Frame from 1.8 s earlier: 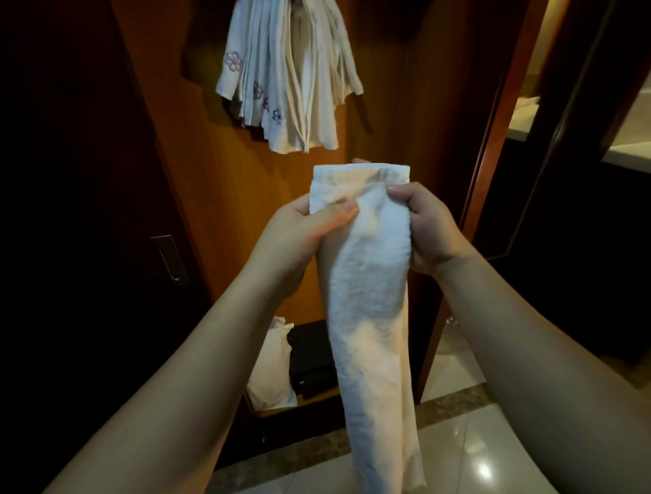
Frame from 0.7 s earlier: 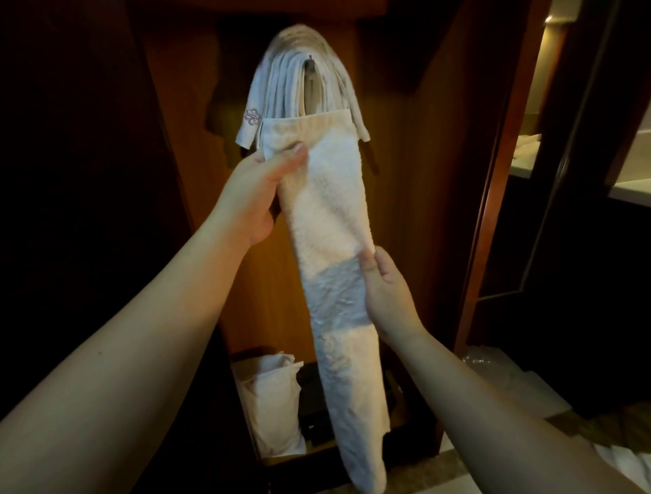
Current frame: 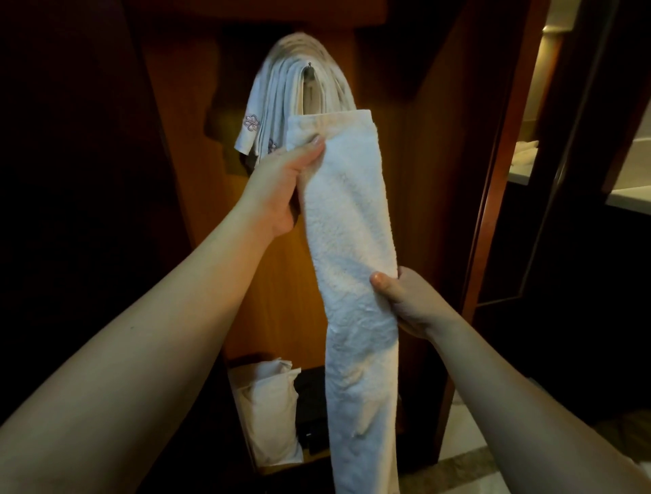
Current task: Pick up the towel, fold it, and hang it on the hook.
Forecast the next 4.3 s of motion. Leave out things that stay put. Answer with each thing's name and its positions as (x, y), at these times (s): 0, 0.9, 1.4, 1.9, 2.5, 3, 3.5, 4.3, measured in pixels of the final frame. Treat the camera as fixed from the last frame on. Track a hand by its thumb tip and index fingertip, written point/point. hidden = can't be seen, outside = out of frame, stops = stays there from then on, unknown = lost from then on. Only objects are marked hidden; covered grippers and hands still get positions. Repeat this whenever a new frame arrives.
white towel with purple flower: (356, 295) (348, 320) (363, 292) (368, 244) (352, 193) (322, 151) (333, 151) (310, 121)
left hand: (327, 145)/(331, 144) (327, 150)/(317, 159) (313, 235)/(327, 249) (352, 269)/(353, 266) (342, 244)/(389, 255) unknown
right hand: (366, 283)/(351, 277) (369, 334)/(337, 321) (390, 276)/(353, 271) (397, 207)/(374, 208) (356, 152)/(348, 161) (350, 91)/(355, 110) (377, 117)/(393, 133) (371, 110)/(372, 126)

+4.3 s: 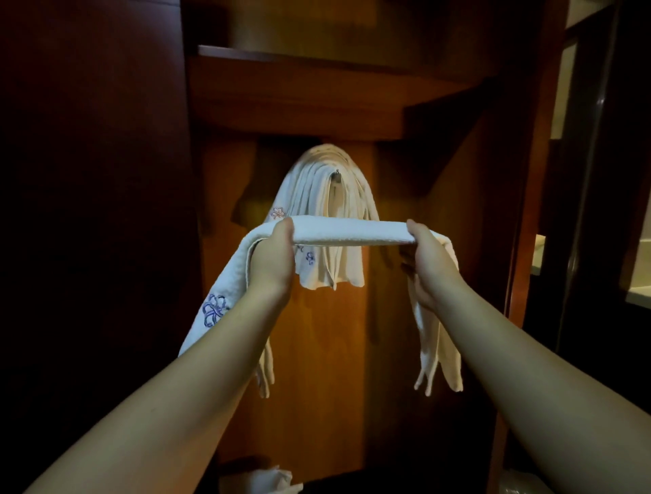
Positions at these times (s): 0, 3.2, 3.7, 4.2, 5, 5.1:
white towel with purple flower: (346, 230) (322, 145) (325, 145) (321, 157) hidden hidden
left hand: (288, 221)/(293, 224) (267, 174)/(285, 186) unknown
right hand: (405, 223)/(403, 235) (367, 160)/(355, 165) (380, 202)/(381, 215) (375, 271)/(378, 273) outside outside

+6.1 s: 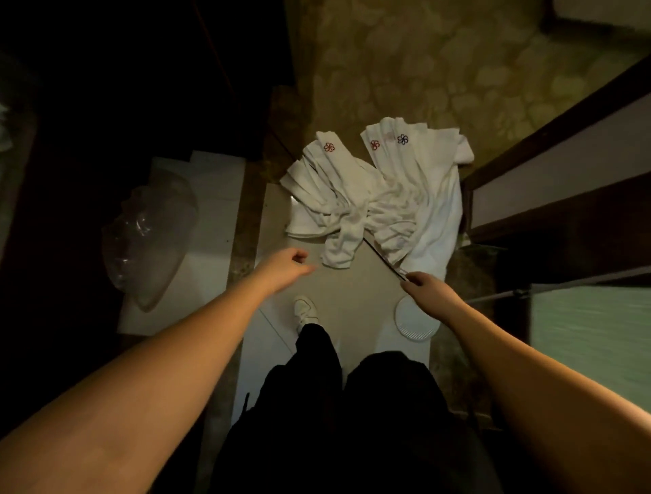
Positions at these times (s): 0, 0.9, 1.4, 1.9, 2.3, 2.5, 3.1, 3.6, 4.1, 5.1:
white towel with red flower: (353, 196) (353, 196) (352, 200) (348, 174) (346, 145) (361, 114) (345, 165) (258, 364) outside hidden
left hand: (316, 265)/(308, 254) (331, 247)/(326, 252) (336, 251)/(336, 255) (334, 199)/(340, 202) (334, 125)/(339, 130) (348, 60)/(356, 75) (341, 20)/outside unknown
right hand: (401, 282)/(406, 277) (349, 249)/(349, 245) (354, 238)/(357, 237) (339, 226)/(346, 217) (365, 156)/(366, 165) (376, 88)/(370, 104) outside/(341, 15) unknown

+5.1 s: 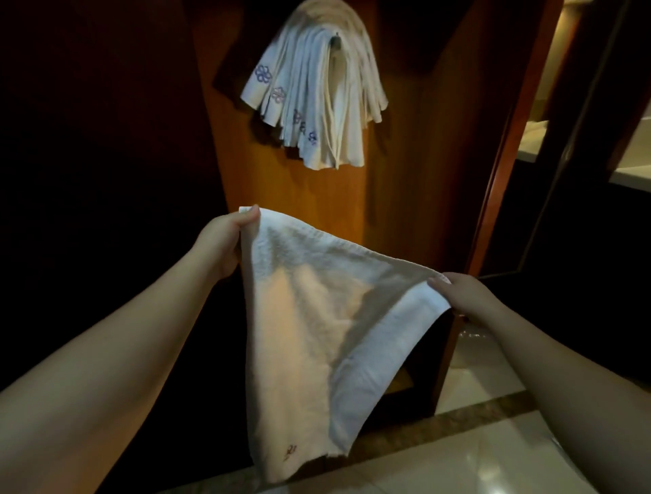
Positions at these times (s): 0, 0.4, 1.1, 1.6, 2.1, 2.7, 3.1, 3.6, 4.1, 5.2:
white towel with red flower: (317, 331) (313, 363) (389, 400) (367, 381) (333, 382) (333, 355) (341, 330) (363, 343) (347, 326) (325, 415)
left hand: (264, 209)/(275, 225) (286, 243)/(292, 254) (352, 276)/(379, 283) (367, 301)/(377, 288) (329, 284)/(336, 292) (284, 262)/(296, 266) (285, 244)/(298, 247) (291, 236)/(302, 240) (302, 242)/(324, 255) (321, 349)/(333, 347)
right hand: (427, 275)/(425, 288) (370, 277)/(366, 253) (365, 280)/(361, 286) (357, 280)/(358, 287) (365, 326)/(369, 327) (391, 276)/(399, 273) (413, 243)/(404, 248) (405, 270)/(387, 266) (401, 226)/(374, 233) (334, 343)/(316, 344)

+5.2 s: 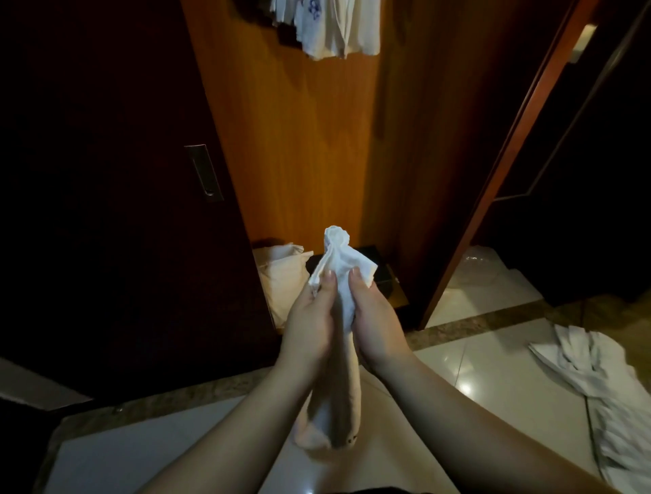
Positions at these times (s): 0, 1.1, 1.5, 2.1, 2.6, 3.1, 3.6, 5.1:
white towel with red flower: (339, 341) (348, 331) (361, 300) (377, 241) (374, 222) (377, 223) (435, 165) outside
left hand: (333, 273)/(346, 271) (315, 213)/(360, 243) (339, 238)/(349, 229) (371, 148)/(369, 158) (352, 37)/(350, 61) (337, 56)/(333, 75) (386, 139)/(390, 149) unknown
right hand: (349, 268)/(327, 267) (352, 260)/(337, 240) (394, 165)/(359, 172) (404, 236)/(364, 224) (376, 209)/(348, 219) (384, 198)/(354, 212) (464, 58)/(408, 100) outside

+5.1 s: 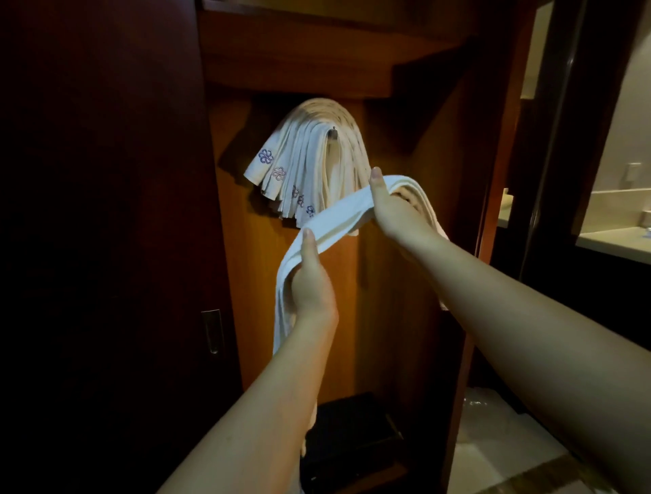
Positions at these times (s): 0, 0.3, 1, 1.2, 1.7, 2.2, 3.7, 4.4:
white towel with red flower: (338, 219) (327, 212) (341, 136) (339, 121) (332, 119) (331, 121) (300, 162) hidden
right hand: (381, 172)/(367, 194) (384, 185)/(374, 222) (404, 136)/(397, 144) (392, 119)/(385, 129) (374, 113)/(367, 122) (370, 125)/(364, 133) (362, 222)/(365, 230) (492, 420)/(495, 409)

